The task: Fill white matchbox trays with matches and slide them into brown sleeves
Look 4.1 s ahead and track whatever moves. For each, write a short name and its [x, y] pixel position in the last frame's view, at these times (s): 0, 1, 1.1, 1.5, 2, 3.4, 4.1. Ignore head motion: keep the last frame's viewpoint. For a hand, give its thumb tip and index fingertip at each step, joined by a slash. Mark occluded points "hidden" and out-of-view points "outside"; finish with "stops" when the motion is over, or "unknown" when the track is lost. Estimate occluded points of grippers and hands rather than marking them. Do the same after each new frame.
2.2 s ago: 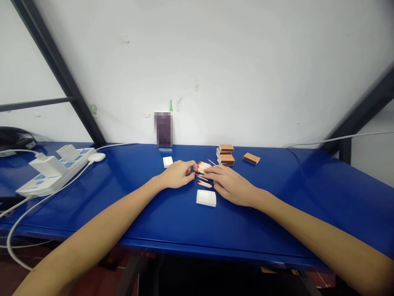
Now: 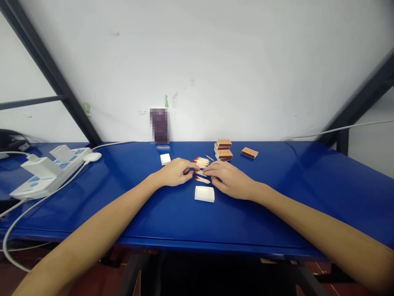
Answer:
left hand: [191, 173]/[200, 173] [194, 171]/[196, 173] [194, 172]/[196, 172] [194, 173]/[195, 174] [192, 173]/[195, 173] [201, 178]/[198, 173] [192, 168]/[194, 168]
right hand: [212, 178]/[200, 177] [213, 178]/[202, 178] [213, 178]/[202, 177] [212, 177]/[202, 176] [212, 177]/[202, 175] [205, 181]/[202, 180] [207, 184]/[201, 185]

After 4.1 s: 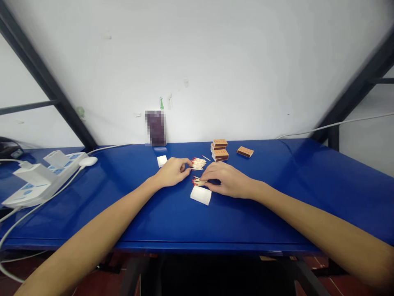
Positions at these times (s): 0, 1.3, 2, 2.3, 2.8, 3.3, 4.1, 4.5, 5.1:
right hand: [204, 184]/[199, 185] [204, 178]/[196, 174] [204, 179]/[197, 175] [205, 180]/[196, 176] [205, 180]/[196, 176] [205, 179]/[197, 176] stops

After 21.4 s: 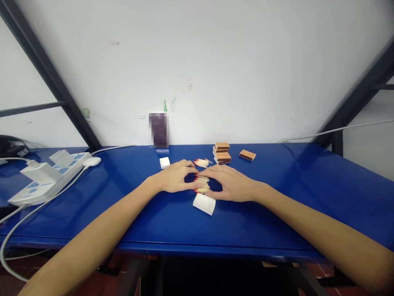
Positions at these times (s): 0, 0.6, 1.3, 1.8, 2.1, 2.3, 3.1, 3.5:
white matchbox tray: [204, 204] [206, 196] [206, 196] [203, 199] stops
left hand: [201, 186]/[200, 176] [201, 187]/[199, 176] [198, 188]/[205, 177] [199, 185]/[205, 182] [201, 183]/[203, 182] [200, 180]/[203, 181] [200, 181]/[208, 169] [201, 180]/[211, 165]
right hand: [203, 195]/[197, 178] [201, 185]/[200, 180] [207, 198]/[210, 197] [220, 200]/[219, 196] [210, 180]/[209, 179] [208, 184]/[207, 181] [206, 181]/[197, 178] [205, 181]/[201, 181]

